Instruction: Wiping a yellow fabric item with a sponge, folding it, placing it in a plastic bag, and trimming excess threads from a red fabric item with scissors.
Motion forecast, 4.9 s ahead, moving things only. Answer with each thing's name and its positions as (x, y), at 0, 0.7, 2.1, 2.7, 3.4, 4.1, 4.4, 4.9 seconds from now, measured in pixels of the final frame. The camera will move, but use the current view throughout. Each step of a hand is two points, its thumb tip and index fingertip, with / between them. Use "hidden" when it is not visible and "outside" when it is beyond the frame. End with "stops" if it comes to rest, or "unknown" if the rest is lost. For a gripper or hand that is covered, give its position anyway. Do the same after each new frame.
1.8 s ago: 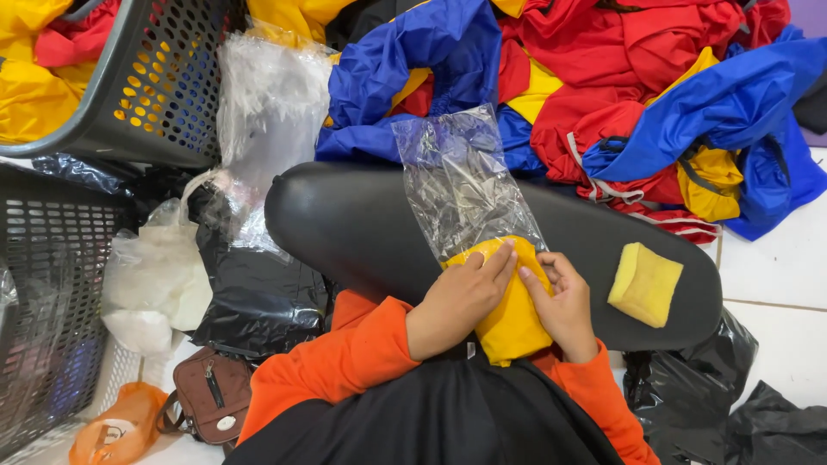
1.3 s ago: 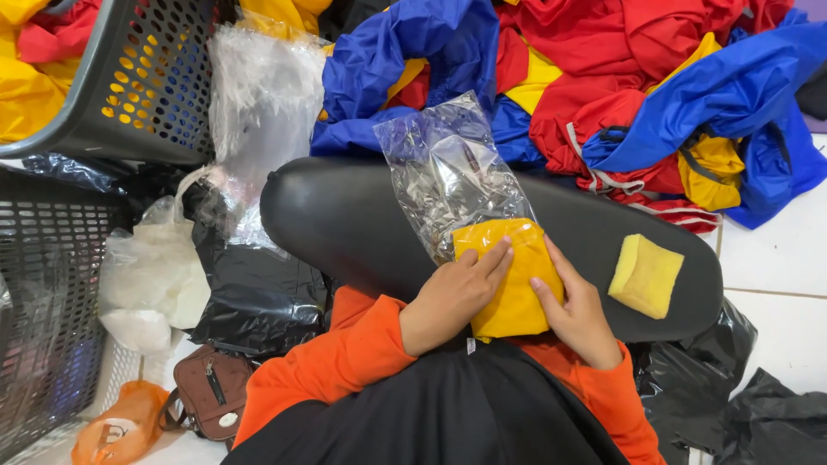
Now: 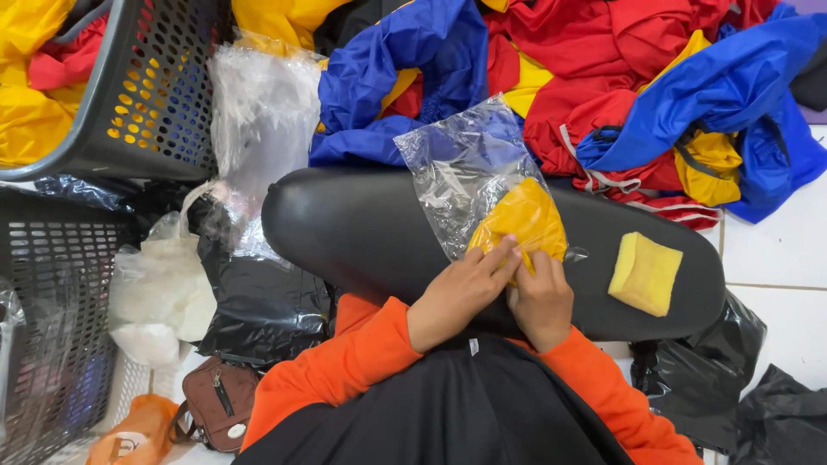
folded yellow fabric cover: (519, 227) (480, 189) (481, 192) (475, 204) (467, 211) (473, 208) stops
clear plastic bag: (478, 189) (477, 189) (508, 233) (494, 243) (473, 244) (479, 244) (478, 246) (485, 251)
left hand: (485, 272)/(513, 249) (508, 275)/(537, 260) (474, 274)/(480, 266) (458, 278)/(461, 271) (455, 270)/(467, 254) (446, 269)/(449, 261) (439, 268)/(427, 277) (428, 270)/(434, 265)
right hand: (516, 267)/(515, 265) (480, 254)/(474, 217) (576, 315)/(563, 294) (571, 197)/(566, 191) (503, 227)/(514, 208) (714, 219)/(719, 217) (573, 262)/(589, 236) (550, 264)/(533, 261)

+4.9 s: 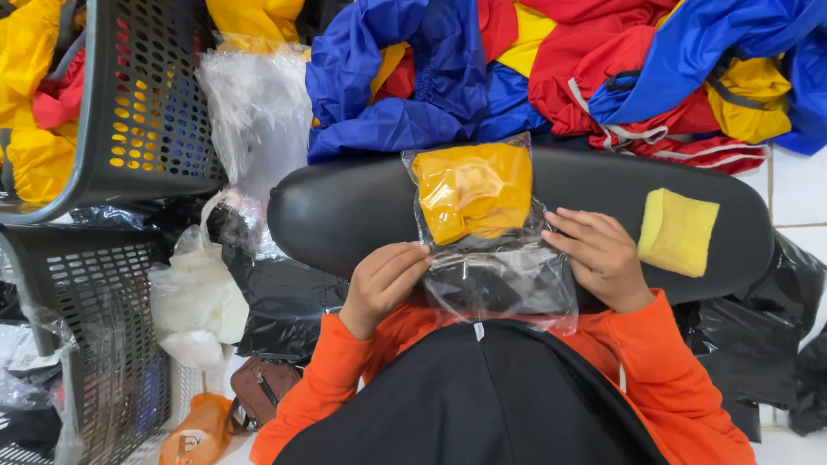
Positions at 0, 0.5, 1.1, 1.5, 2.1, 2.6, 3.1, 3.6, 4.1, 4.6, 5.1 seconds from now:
folded yellow fabric cover: (473, 191) (478, 210) (480, 230) (479, 227) (476, 240) (468, 239) (471, 223) (472, 225) (474, 236) (479, 282) (469, 248)
clear plastic bag: (488, 232) (496, 250) (487, 262) (485, 254) (479, 238) (475, 236) (475, 222) (474, 224) (474, 236) (482, 279) (469, 242)
left hand: (427, 263)/(434, 256) (442, 284)/(450, 273) (423, 375)/(438, 267) (467, 308)/(471, 288) (435, 266)/(445, 270) (424, 264)/(407, 232) (499, 267)/(486, 204) (499, 262)/(479, 199) (458, 296)/(461, 234) (432, 228)/(440, 201) (467, 234)/(462, 196)
right hand: (562, 236)/(543, 235) (561, 262)/(543, 252) (574, 273)/(544, 260) (593, 280)/(554, 253) (545, 226)/(546, 220) (453, 262)/(440, 217) (461, 253)/(454, 215) (459, 250)/(451, 211) (493, 301)/(491, 244) (544, 225)/(550, 172) (472, 253)/(466, 216)

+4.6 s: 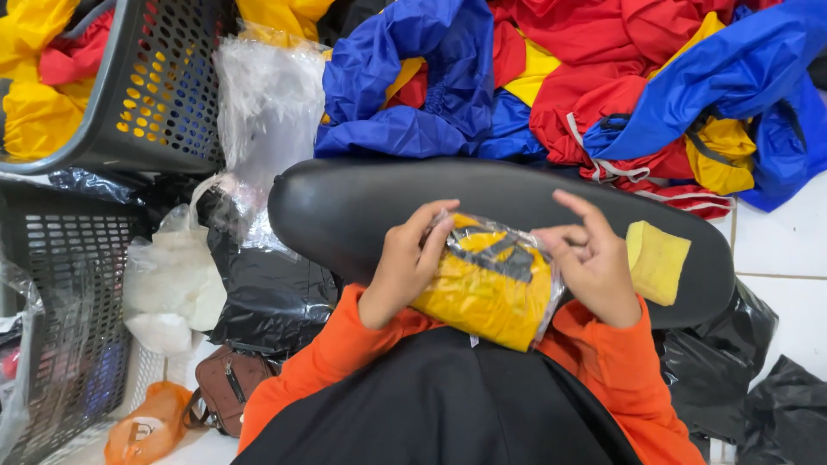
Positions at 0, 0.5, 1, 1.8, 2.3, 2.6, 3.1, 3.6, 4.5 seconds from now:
folded yellow fabric cover: (486, 284) (475, 255) (469, 247) (462, 245) (462, 246) (464, 247) (465, 272) (462, 280) (563, 266)
clear plastic bag: (488, 282) (476, 249) (469, 242) (462, 241) (462, 243) (464, 244) (468, 271) (464, 279) (560, 262)
black plastic mailer bag: (275, 297) (275, 297) (275, 297) (275, 297) (271, 303) (269, 281) (395, 218) (388, 226) (392, 207)
left hand: (448, 226)/(459, 202) (475, 241)/(475, 205) (475, 232)/(471, 195) (275, 273)/(251, 281) (309, 282)/(308, 284) (209, 266)/(212, 274) (415, 272)/(417, 257) (399, 234)/(388, 225) (446, 246)/(460, 213)
right hand: (551, 238)/(561, 190) (476, 261)/(474, 225) (474, 250)/(472, 215) (474, 251)/(471, 213) (475, 254)/(473, 216) (478, 254)/(474, 215) (478, 256)/(484, 214) (476, 266)/(491, 215) (575, 275)/(600, 251)

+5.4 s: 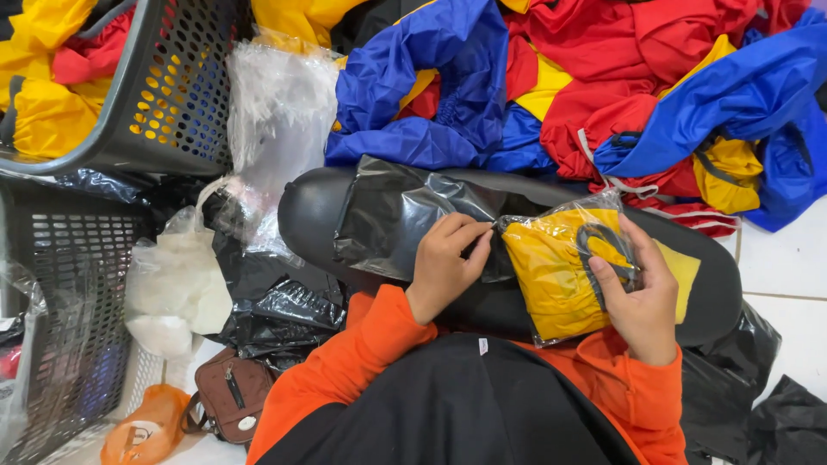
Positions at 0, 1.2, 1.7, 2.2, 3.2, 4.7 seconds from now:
folded yellow fabric cover: (569, 271) (568, 296) (537, 323) (531, 309) (537, 290) (574, 299)
clear plastic bag: (570, 267) (573, 291) (548, 320) (537, 306) (545, 287) (572, 295)
left hand: (487, 236)/(489, 227) (507, 334)/(509, 241) (514, 323)/(513, 291) (498, 288)/(520, 248) (512, 265)/(509, 250) (532, 268)/(552, 252)
right hand: (593, 263)/(618, 221) (607, 324)/(629, 288) (634, 306)/(589, 237) (519, 273)/(554, 235) (603, 303)/(573, 243) (590, 304)/(588, 247)

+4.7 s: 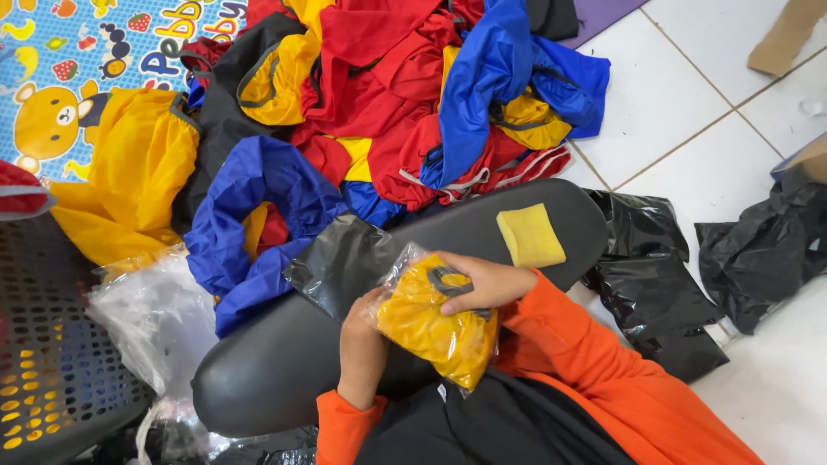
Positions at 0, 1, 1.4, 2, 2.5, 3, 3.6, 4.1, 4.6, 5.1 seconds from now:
folded yellow fabric cover: (439, 316) (442, 346) (439, 342) (431, 326) (409, 317) (397, 290) (416, 280) (433, 273) (414, 290) (428, 302)
clear plastic bag: (435, 314) (442, 346) (439, 342) (431, 326) (409, 317) (399, 290) (418, 280) (436, 271) (418, 287) (435, 297)
black plastic mailer bag: (342, 267) (341, 280) (342, 272) (356, 237) (318, 268) (300, 268) (307, 262) (318, 272) (294, 287) (300, 253)
left hand: (393, 315)/(396, 294) (398, 326)/(400, 289) (406, 330)/(416, 287) (378, 333)/(285, 315) (368, 306)/(371, 295) (352, 298)/(356, 291) (381, 313)/(381, 313) (410, 341)/(403, 329) (351, 293)/(351, 283) (378, 300)/(385, 297)
right hand: (448, 313)/(425, 267) (428, 329)/(409, 302) (426, 313)/(422, 273) (434, 296)/(428, 267) (421, 295)/(437, 250) (433, 315)/(405, 284) (432, 282)/(420, 275) (433, 282)/(432, 253) (414, 303)/(416, 289) (417, 313)/(414, 293)

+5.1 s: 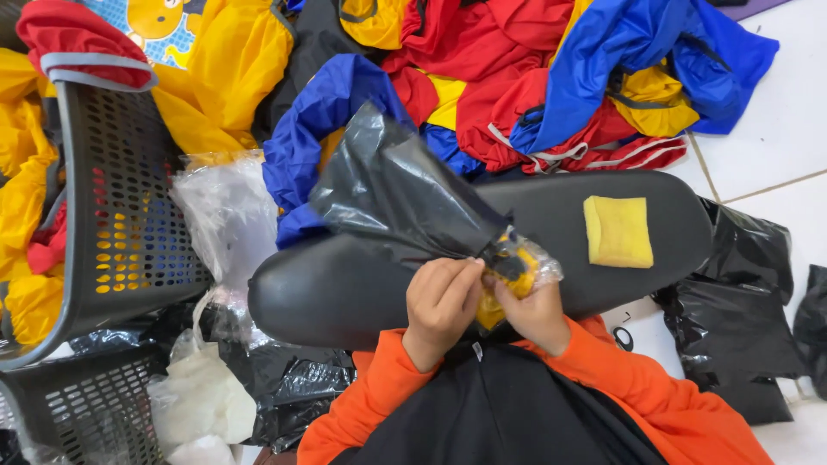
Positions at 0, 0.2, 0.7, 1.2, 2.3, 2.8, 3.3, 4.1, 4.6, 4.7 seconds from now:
folded yellow fabric cover: (508, 275) (539, 269) (524, 264) (512, 260) hidden hidden hidden hidden hidden hidden
clear plastic bag: (517, 273) (555, 264) (555, 235) (517, 259) hidden hidden hidden hidden hidden hidden
black plastic mailer bag: (403, 191) (475, 172) (444, 179) (485, 170) (450, 226) (464, 229) (503, 192) (443, 245) (450, 256) (450, 257)
left hand: (476, 261)/(485, 260) (501, 279)/(506, 283) (504, 287)/(506, 286) (483, 281)/(481, 283) (509, 282)/(501, 262) (530, 290)/(528, 293) (472, 279)/(470, 268) (489, 312)/(475, 251) (470, 275)/(466, 227) (476, 279)/(472, 232)
right hand: (493, 283)/(495, 262) (521, 264)/(526, 243) (503, 273)/(500, 247) (538, 276)/(538, 252) (530, 285)/(528, 260) (529, 286)/(527, 261) (530, 288)/(529, 262) (501, 289)/(503, 259) (502, 303)/(498, 272) (497, 305)/(490, 275)

